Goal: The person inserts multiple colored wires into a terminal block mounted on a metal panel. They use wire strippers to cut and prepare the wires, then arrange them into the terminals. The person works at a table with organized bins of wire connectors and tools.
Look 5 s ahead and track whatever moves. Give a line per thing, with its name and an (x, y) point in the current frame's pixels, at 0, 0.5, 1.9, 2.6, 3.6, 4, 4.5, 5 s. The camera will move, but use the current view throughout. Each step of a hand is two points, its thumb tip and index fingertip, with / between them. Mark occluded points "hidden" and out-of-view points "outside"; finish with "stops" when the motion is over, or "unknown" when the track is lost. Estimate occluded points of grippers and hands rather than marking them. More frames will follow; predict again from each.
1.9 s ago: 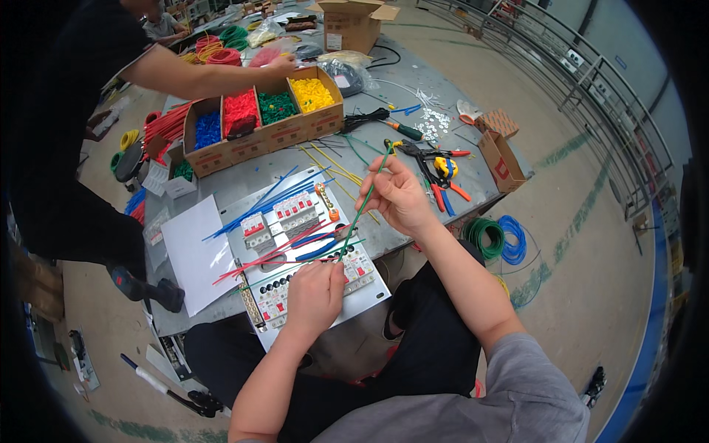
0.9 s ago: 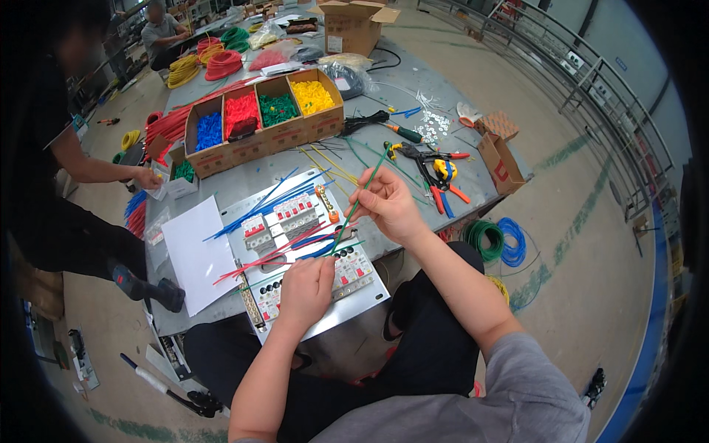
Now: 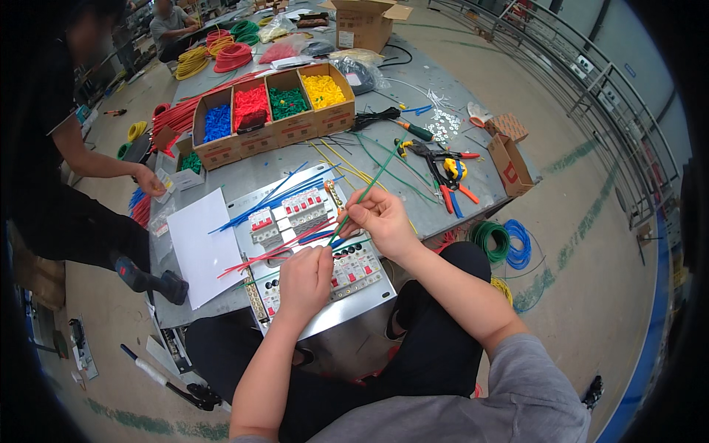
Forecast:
green wire: (350, 214) (344, 206) (342, 222) (341, 236) (313, 257) (309, 259) (303, 260) (303, 260)
green wire: (390, 173) (390, 173) (390, 173) (390, 173) (373, 162) (301, 164) (327, 205) (358, 194)
left hand: (328, 251)/(321, 267) (327, 248)/(325, 264) (330, 250)/(331, 267) (329, 265)/(319, 277) (274, 260)/(272, 253) (314, 243)/(322, 232) (327, 255)/(328, 282) (335, 255)/(336, 285)
right hand: (351, 208)/(347, 205) (328, 235)/(332, 219) (346, 209)/(333, 204) (355, 192)/(354, 179) (408, 187)/(408, 192) (342, 226)/(338, 239) (356, 218)/(344, 214) (357, 194)/(357, 185)

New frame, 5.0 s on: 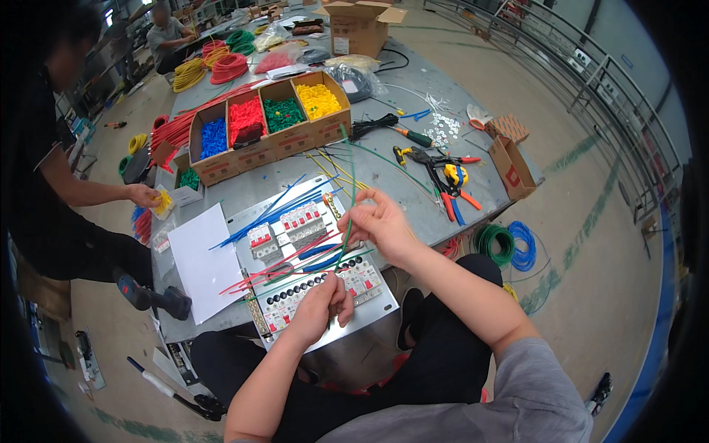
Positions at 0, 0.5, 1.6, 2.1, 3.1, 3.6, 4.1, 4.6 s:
green wire: (350, 216) (338, 205) (352, 214) (343, 211) (369, 198) (380, 212) (382, 224) (384, 226)
left hand: (333, 272)/(335, 302) (323, 265)/(325, 295) (333, 267)/(335, 291) (323, 263)/(326, 288) (326, 273)/(327, 304) (333, 292)/(332, 320) (334, 303)/(331, 329) (335, 300)/(330, 327)
right hand: (354, 209)/(354, 199) (334, 228)/(329, 236) (348, 213)/(346, 219) (329, 239)/(329, 221) (375, 181)/(372, 166) (402, 161)/(397, 153) (414, 159)/(404, 154) (423, 149)/(410, 146)

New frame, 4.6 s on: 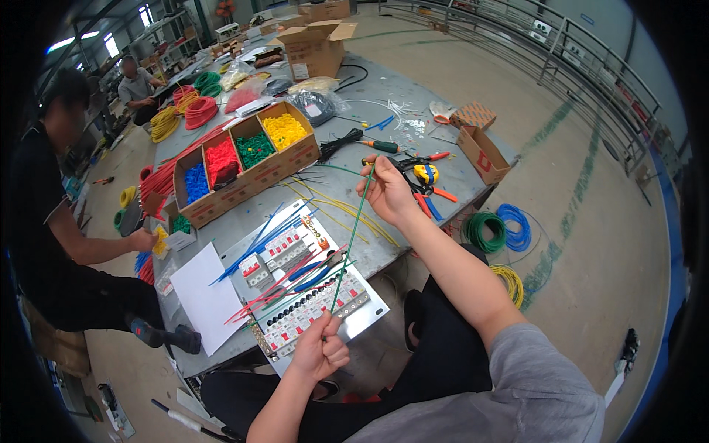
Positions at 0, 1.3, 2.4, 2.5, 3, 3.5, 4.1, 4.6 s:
green wire: (352, 236) (342, 237) (332, 232) (331, 231) (337, 239) (346, 230) (332, 224) (328, 223)
left hand: (324, 311)/(323, 337) (316, 311)/(325, 332) (312, 308)/(321, 329) (311, 307)/(318, 329) (323, 311)/(328, 337) (332, 305)/(339, 326) (315, 304)/(324, 326) (317, 307)/(325, 328)
right hand: (381, 157)/(369, 158) (350, 195)/(339, 193) (322, 252)/(319, 245) (322, 250)/(318, 243) (336, 226)/(327, 240) (347, 207)/(341, 226) (320, 261)/(319, 257) (324, 252)/(318, 254)

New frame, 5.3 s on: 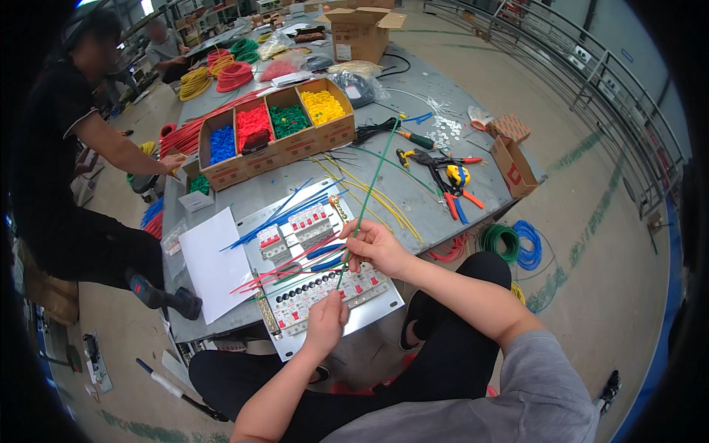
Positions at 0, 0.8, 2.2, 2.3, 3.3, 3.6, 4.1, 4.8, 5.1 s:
green wire: (364, 204) (367, 215) (370, 217) (365, 217) (373, 219) (372, 216) (369, 214) (371, 214) (379, 212)
left hand: (332, 291)/(339, 318) (336, 297)/(341, 323) (335, 300)/(340, 322) (334, 299)/(339, 321) (338, 299)/(342, 320) (330, 295)/(332, 319) (326, 292)/(321, 319) stops
right hand: (349, 240)/(342, 237) (366, 213)/(358, 233) (364, 221)/(357, 216) (356, 237)/(346, 238) (372, 209)/(360, 232) (371, 210)/(359, 229) (358, 229)/(352, 229) (361, 227)/(353, 220) (372, 218)/(361, 215)

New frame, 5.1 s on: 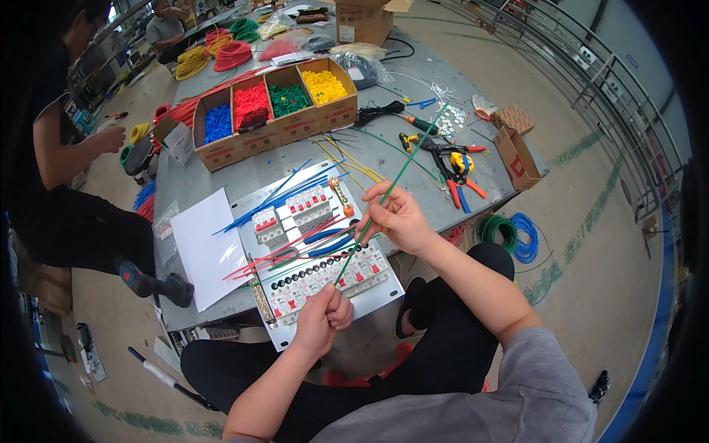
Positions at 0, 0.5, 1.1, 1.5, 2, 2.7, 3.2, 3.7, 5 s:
green wire: (384, 197) (382, 199) (372, 205) (378, 203) (383, 201) (384, 208) (382, 205) (378, 213) (313, 245)
left hand: (328, 283)/(325, 312) (330, 288)/(345, 300) (339, 291)/(352, 287) (339, 295)/(350, 288) (340, 298)/(346, 289) (331, 296)/(331, 286) (327, 294)/(326, 285) (321, 294)/(320, 283) (252, 273)/(250, 265)
right hand: (377, 203)/(364, 199) (384, 187)/(368, 201) (354, 230)/(348, 201) (368, 205)/(359, 191) (376, 195)/(367, 188) (387, 187)/(375, 197) (383, 189)/(376, 189) (411, 160)/(400, 159) (427, 179)/(430, 176)

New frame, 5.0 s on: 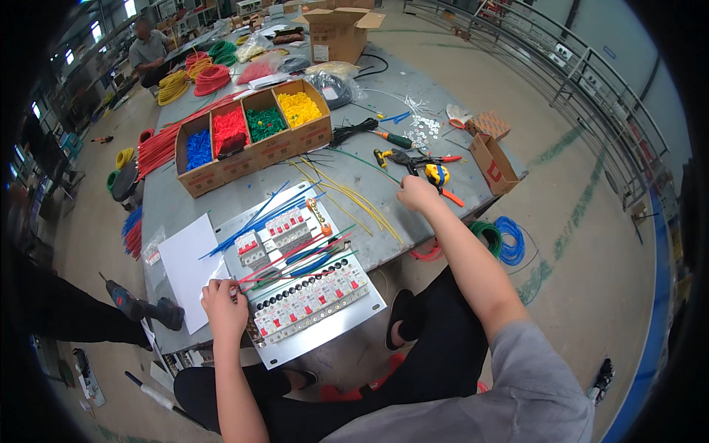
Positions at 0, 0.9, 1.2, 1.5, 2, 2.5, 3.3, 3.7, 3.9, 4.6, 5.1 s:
green wire: (370, 165) (338, 190) (281, 233) (322, 229) (373, 243) (370, 248) (362, 243) (358, 244) (355, 242) (360, 246) (368, 251)
left hand: (238, 295)/(235, 287) (314, 272)/(319, 264) (314, 272)/(327, 279) (327, 293)/(332, 311) (343, 313)/(339, 322) (337, 308)/(336, 324) (333, 304)/(333, 331) (332, 303)/(333, 331) (329, 302)/(332, 330) (331, 306)/(331, 323) (335, 309)/(333, 324)
right hand: (402, 194)/(406, 190) (363, 233)/(365, 237) (328, 308)/(330, 311) (356, 213)/(344, 216) (385, 187)/(369, 192) (396, 180)/(385, 190) (374, 194)/(367, 195) (363, 208)/(358, 208) (361, 207)/(357, 207) (387, 185)/(369, 200) (391, 184)/(382, 205)

